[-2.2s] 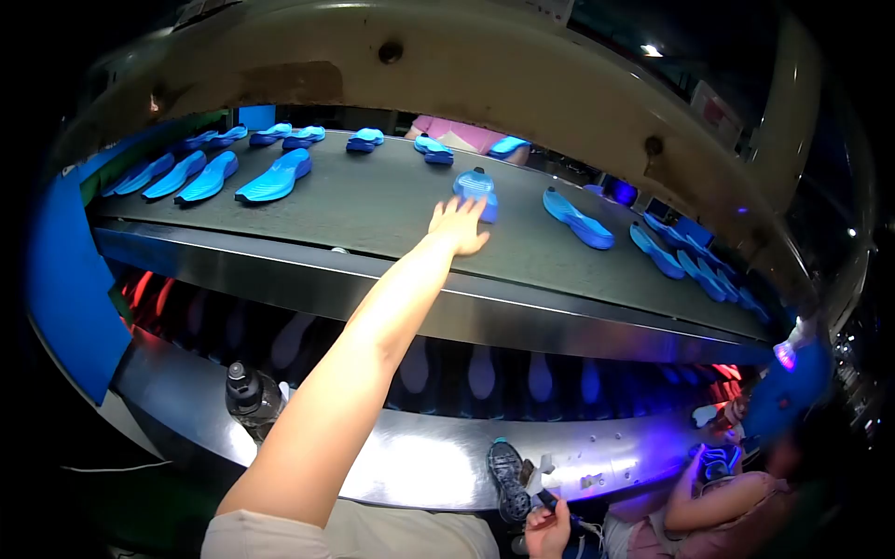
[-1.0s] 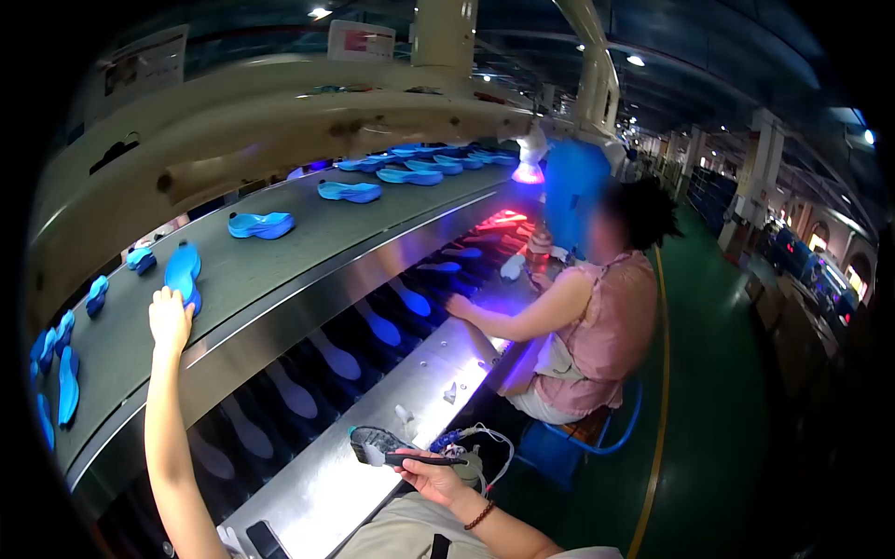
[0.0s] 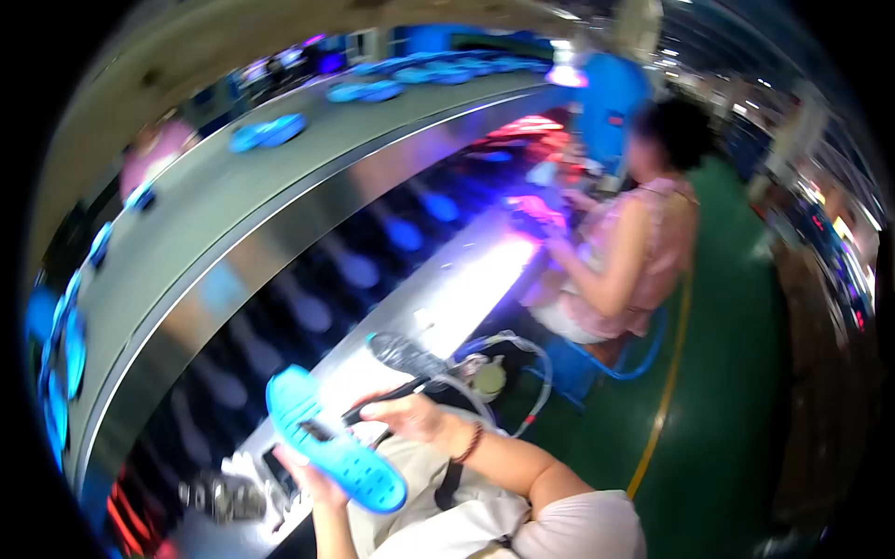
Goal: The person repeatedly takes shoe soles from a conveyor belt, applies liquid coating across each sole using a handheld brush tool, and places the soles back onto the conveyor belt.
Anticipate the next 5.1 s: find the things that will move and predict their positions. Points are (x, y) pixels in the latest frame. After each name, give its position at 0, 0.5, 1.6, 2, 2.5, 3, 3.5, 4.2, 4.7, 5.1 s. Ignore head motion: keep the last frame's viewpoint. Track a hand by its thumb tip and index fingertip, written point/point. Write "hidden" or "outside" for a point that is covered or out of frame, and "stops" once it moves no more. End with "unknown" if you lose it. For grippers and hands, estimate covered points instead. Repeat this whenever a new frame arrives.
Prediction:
blue shoe sole: (336, 440) (326, 451) (302, 452) (249, 452) (244, 448) (290, 421) (317, 468) (295, 455) (298, 461) (255, 463)
black-handled brush with feed tube: (375, 402) (330, 385) (329, 444) (364, 455) (368, 464) (356, 450) (391, 456) (354, 431) (335, 437) (372, 492)
left hand: (274, 451)/(314, 415) (278, 453)/(328, 413) (252, 456)/(296, 413) (218, 478)/(252, 418) (204, 474)/(238, 412) (269, 452)/(298, 423) (282, 461)/(322, 451) (248, 453)/(287, 416) (249, 455)/(283, 415) (207, 466)/(239, 415)
right hand: (367, 412)/(350, 403) (329, 387)/(319, 380) (333, 452)/(317, 446) (362, 469)/(344, 464) (377, 471)/(354, 468) (363, 466)/(339, 456) (394, 470)/(374, 471) (353, 441)/(337, 432) (331, 447)/(318, 439) (378, 500)/(355, 500)

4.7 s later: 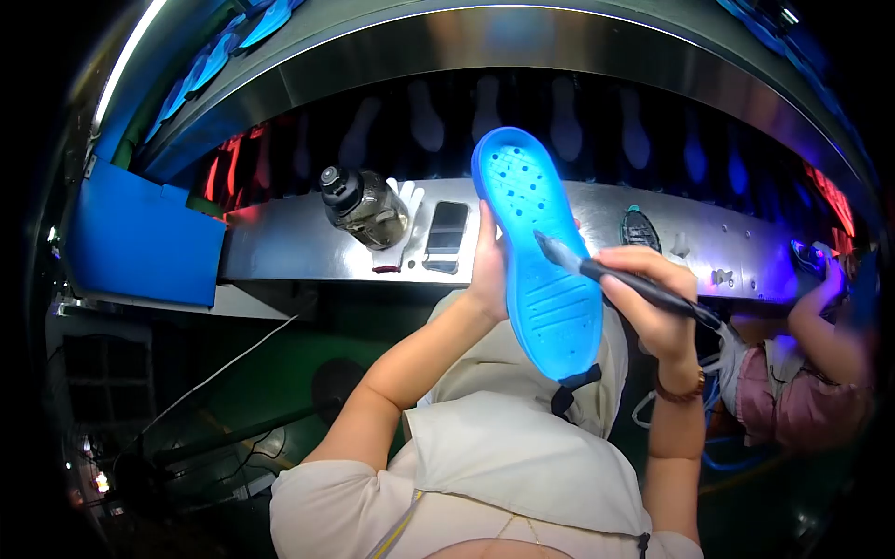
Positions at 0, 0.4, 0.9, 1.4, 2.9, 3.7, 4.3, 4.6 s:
blue shoe sole: (538, 254) (505, 214) (555, 172) (554, 162) (546, 264) (502, 138) (319, 1) (319, 1)
black-handled brush with feed tube: (625, 279) (596, 362) (603, 308) (600, 325) (670, 309) (689, 259) hidden hidden
left hand: (478, 198)/(559, 198) (425, 168)/(522, 155) (490, 205)/(545, 193) (485, 191)/(540, 179) (517, 232)/(524, 251) (394, 136)/(454, 122) outside outside
right hand: (607, 281)/(606, 262) (586, 371)/(575, 354) (592, 325)/(590, 299) (591, 319)/(594, 289) (640, 314)/(631, 290) (689, 250)/(683, 229) (634, 109)/(668, 69) (639, 103)/(661, 66)

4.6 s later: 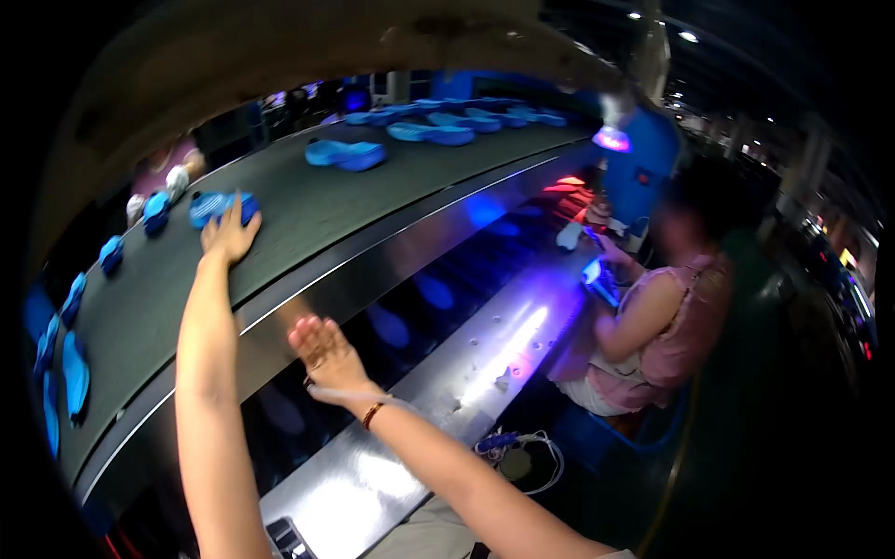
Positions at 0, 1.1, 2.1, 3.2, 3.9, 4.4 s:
blue shoe sole: (224, 210) (340, 553) (359, 556) (273, 544) (339, 531) outside
black-handled brush with feed tube: hidden (389, 515) (359, 547) outside outside outside
left hand: (256, 218)/(236, 195) outside/(332, 527) (292, 555)/(347, 527) outside/(259, 522) outside/(331, 541) outside
right hand: (308, 365)/(292, 328) (393, 523)/(377, 509) (353, 558)/(338, 548) outside outside outside

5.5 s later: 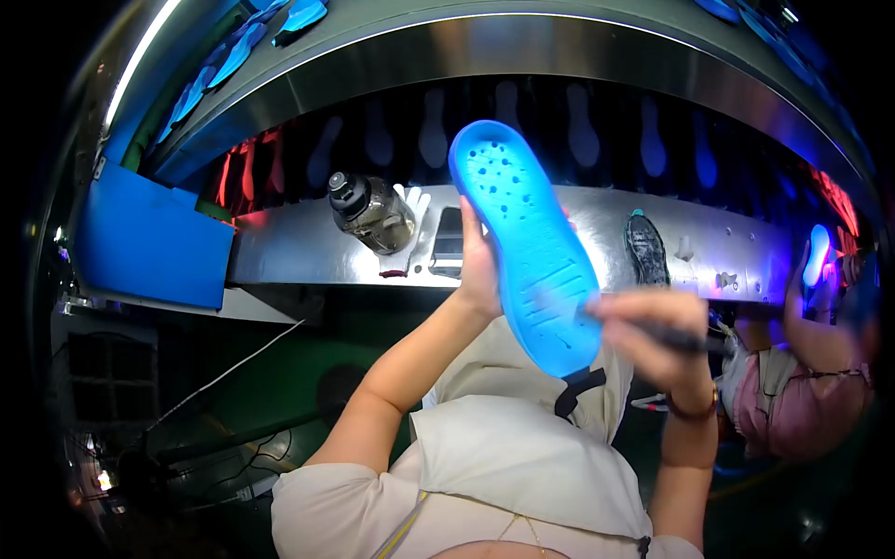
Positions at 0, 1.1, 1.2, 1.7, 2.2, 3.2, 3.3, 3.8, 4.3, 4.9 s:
blue shoe sole: (526, 249) (554, 157) (563, 160) (579, 149) (597, 279) (571, 240) (573, 250) (419, 1) outside outside
blue shoe sole: (716, 8) (716, 8) (716, 8) (716, 8) (716, 8) (716, 8) (716, 8) (716, 8) (716, 8) outside
black-handled brush with feed tube: (636, 321) (591, 352) (621, 304) (610, 331) (623, 342) (672, 239) (685, 225) (701, 200) hidden hidden
left hand: (457, 196)/(546, 190) (473, 194)/(546, 176) (475, 193)/(544, 177) (487, 169)/(553, 164) (569, 240)/(573, 273) (525, 223)/(564, 234) (530, 230)/(570, 240) (333, 14)/outside outside (698, 4)/outside
right hand: (604, 331)/(597, 305) (578, 357)/(572, 336) (611, 314)/(608, 288) (588, 344)/(582, 323) (611, 356)/(597, 339) (664, 234)/(654, 221) (673, 216)/(671, 202) (693, 186)/(689, 168) (639, 111)/(679, 70) (646, 106)/(672, 69)

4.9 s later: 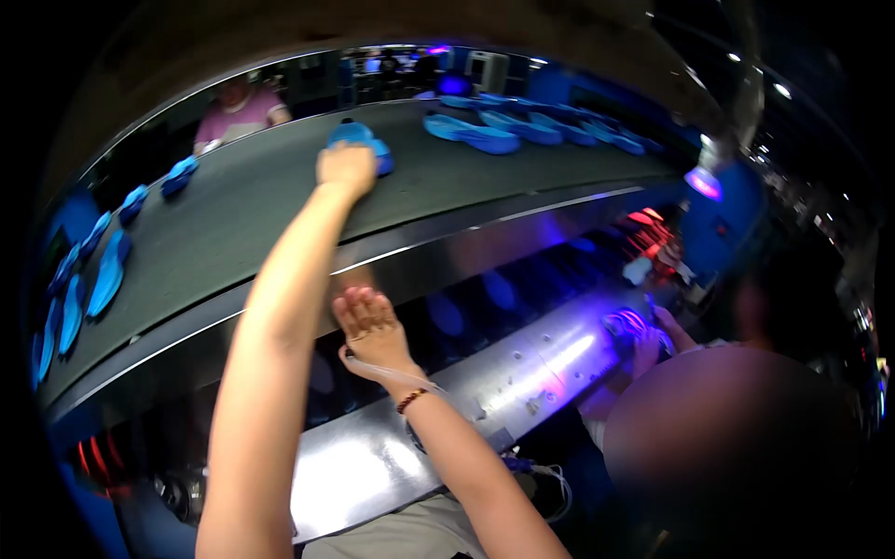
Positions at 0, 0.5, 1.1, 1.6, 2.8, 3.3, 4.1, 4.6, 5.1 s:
blue shoe sole: (361, 145) (165, 357) (338, 537) (341, 542) (252, 540) (232, 538) (348, 549) outside (275, 546)
black-handled brush with feed tube: hidden (400, 401) (402, 539) (337, 493) outside outside outside outside outside
left hand: (376, 164)/(358, 164) (117, 359)/(119, 335) (281, 518)/(340, 506) (281, 520)/(338, 502) (210, 526)/(265, 499) (189, 520)/(238, 480) (292, 553)/(334, 544) (269, 555)/(312, 550) (229, 517)/(278, 502)
right hand: (342, 338)/(337, 298) (381, 400)/(384, 367) (395, 550)/(383, 530) (319, 497)/(314, 486) outside outside outside outside outside

